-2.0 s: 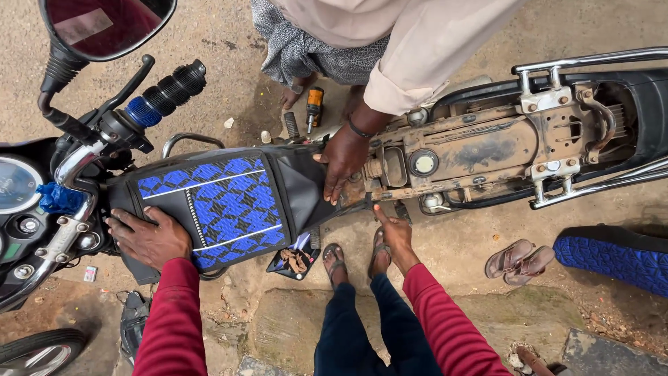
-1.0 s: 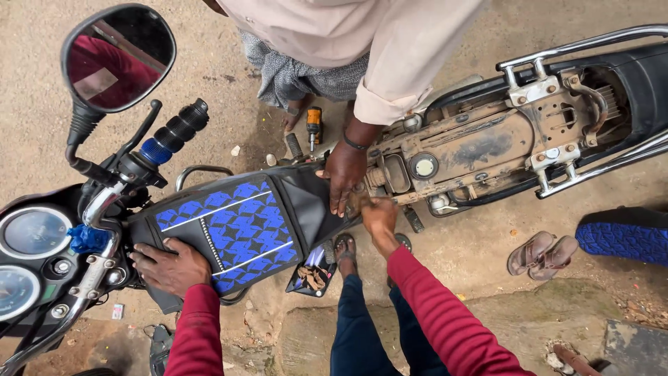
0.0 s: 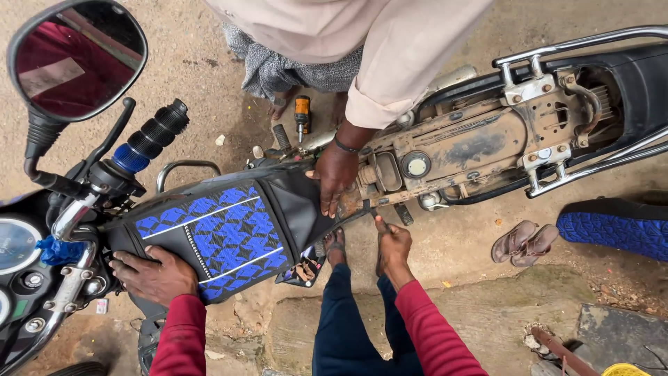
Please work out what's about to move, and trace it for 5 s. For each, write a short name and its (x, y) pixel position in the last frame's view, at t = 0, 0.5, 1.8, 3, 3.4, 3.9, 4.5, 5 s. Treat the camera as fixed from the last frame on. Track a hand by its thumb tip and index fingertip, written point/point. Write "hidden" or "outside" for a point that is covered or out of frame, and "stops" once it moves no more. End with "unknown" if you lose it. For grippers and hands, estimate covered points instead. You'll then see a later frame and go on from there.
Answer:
black tank cover with blue pattern and tie straps: (214, 236) (214, 242) (213, 243) (217, 241) (218, 244) (212, 239) (216, 243) (222, 248)
left hand: (146, 245)/(110, 250) (145, 247)/(108, 254) (147, 251)/(109, 257) (149, 259)/(111, 265) (373, 222)/(372, 213) (360, 221)/(356, 216) (370, 227)/(364, 221) (369, 225)/(365, 199)
right hand: (375, 215)/(376, 230) (375, 220)/(378, 237) (372, 224)/(375, 243) (375, 233)/(373, 249) (357, 250)/(353, 250) (360, 227)/(353, 222) (365, 222)/(353, 217) (359, 229)/(364, 219)

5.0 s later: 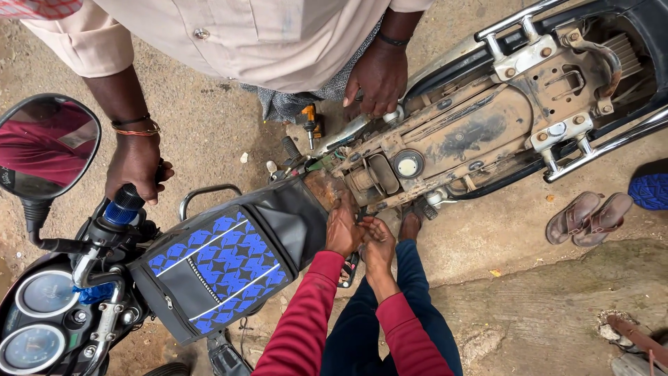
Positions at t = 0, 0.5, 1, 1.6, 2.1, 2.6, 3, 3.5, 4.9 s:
black tank cover with blue pattern and tie straps: (222, 267) (222, 267) (222, 267) (227, 263) (232, 246) (243, 241) (242, 247) (246, 247) (240, 265)
left hand: (362, 227)/(354, 201) (358, 225)/(354, 204) (360, 228)/(357, 197) (356, 227)/(366, 203) (363, 224)/(367, 210) (359, 230)/(361, 214) (361, 231)/(359, 219) (361, 231)/(359, 217) (164, 264)/(141, 273)
right hand: (360, 230)/(363, 219) (359, 236)/(363, 219) (364, 230)/(368, 226) (391, 215)/(391, 210) (389, 216)/(388, 224) (392, 235)/(396, 232) (391, 238)/(399, 236) (390, 238)/(397, 233) (345, 157)/(327, 158)

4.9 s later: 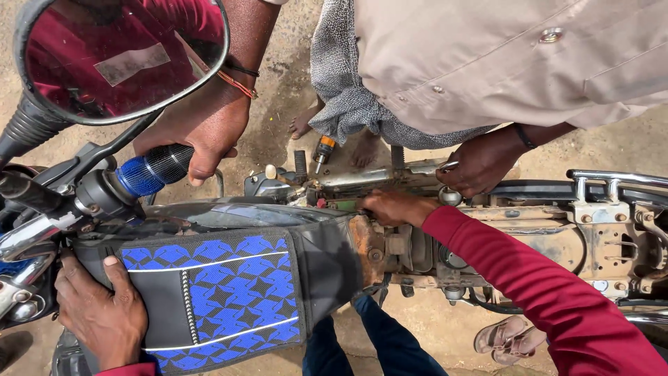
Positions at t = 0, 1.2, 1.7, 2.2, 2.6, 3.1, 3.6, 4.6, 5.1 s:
black tank cover with blue pattern and tie straps: (214, 292) (202, 287) (209, 283) (211, 288) (201, 281) (217, 282) (209, 284) stops
left hand: (113, 258)/(65, 254) (107, 252)/(59, 250) (96, 250)/(53, 245) (85, 247)/(58, 241) (81, 244)/(56, 241) (84, 246)/(57, 243) (79, 245)/(52, 240) (76, 243)/(58, 240) (83, 242)/(55, 236)
right hand: (376, 211)/(355, 203) (393, 238)/(387, 221) (394, 253)/(391, 257) (399, 270)/(402, 275) (401, 235)/(402, 232) (359, 211)/(355, 205) (357, 221)/(350, 211) (379, 226)/(361, 211) (394, 233)/(394, 241)

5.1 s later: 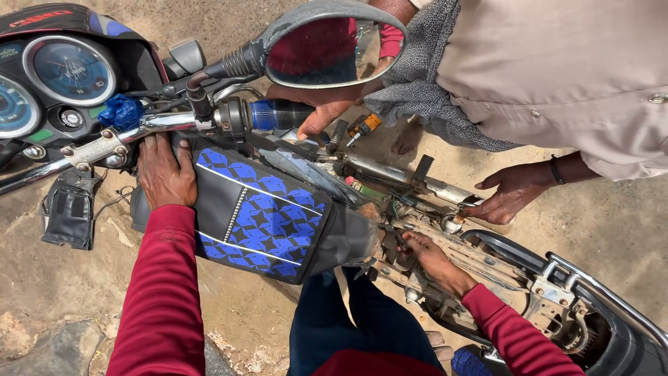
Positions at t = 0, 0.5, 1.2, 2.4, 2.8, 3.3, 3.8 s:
left hand: (184, 143)/(164, 127) (185, 147)/(166, 131) (183, 141)/(164, 126) (180, 136)/(170, 130) (186, 129)/(179, 126) (182, 136)/(171, 126) (196, 145)/(184, 132)
right hand: (403, 241)/(398, 245) (414, 199)/(416, 196) (393, 217)/(400, 207) (397, 217)/(407, 216) (391, 202)/(395, 193) (399, 219)/(406, 210) (398, 213)/(403, 208)

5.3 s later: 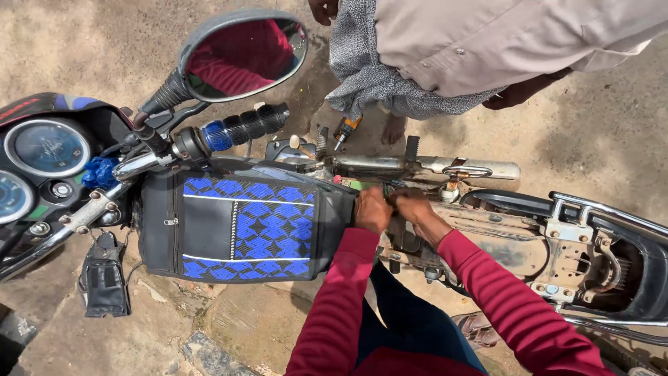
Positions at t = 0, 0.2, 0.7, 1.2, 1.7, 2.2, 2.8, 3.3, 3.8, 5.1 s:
black tank cover with blue pattern and tie straps: (247, 227) (240, 235) (236, 235) (235, 236) (235, 234) (235, 234) (235, 239) (240, 237) (244, 244) (248, 227)
left hand: (387, 199)/(381, 196) (388, 198)/(377, 185) (381, 210)/(377, 193) (379, 209)/(377, 194) (378, 205)/(372, 190) (379, 214)/(365, 208) (370, 216)/(368, 204) (369, 212)/(371, 210) (332, 264)/(343, 243) (143, 242)/(142, 250)
right hand: (393, 198)/(392, 203) (389, 226)/(382, 219) (382, 219)/(391, 215) (384, 215)/(385, 218) (386, 218)/(387, 225) (392, 216)/(392, 212) (394, 222)/(389, 222) (396, 237)/(396, 214) (414, 271)/(419, 246) (321, 369)/(326, 348)

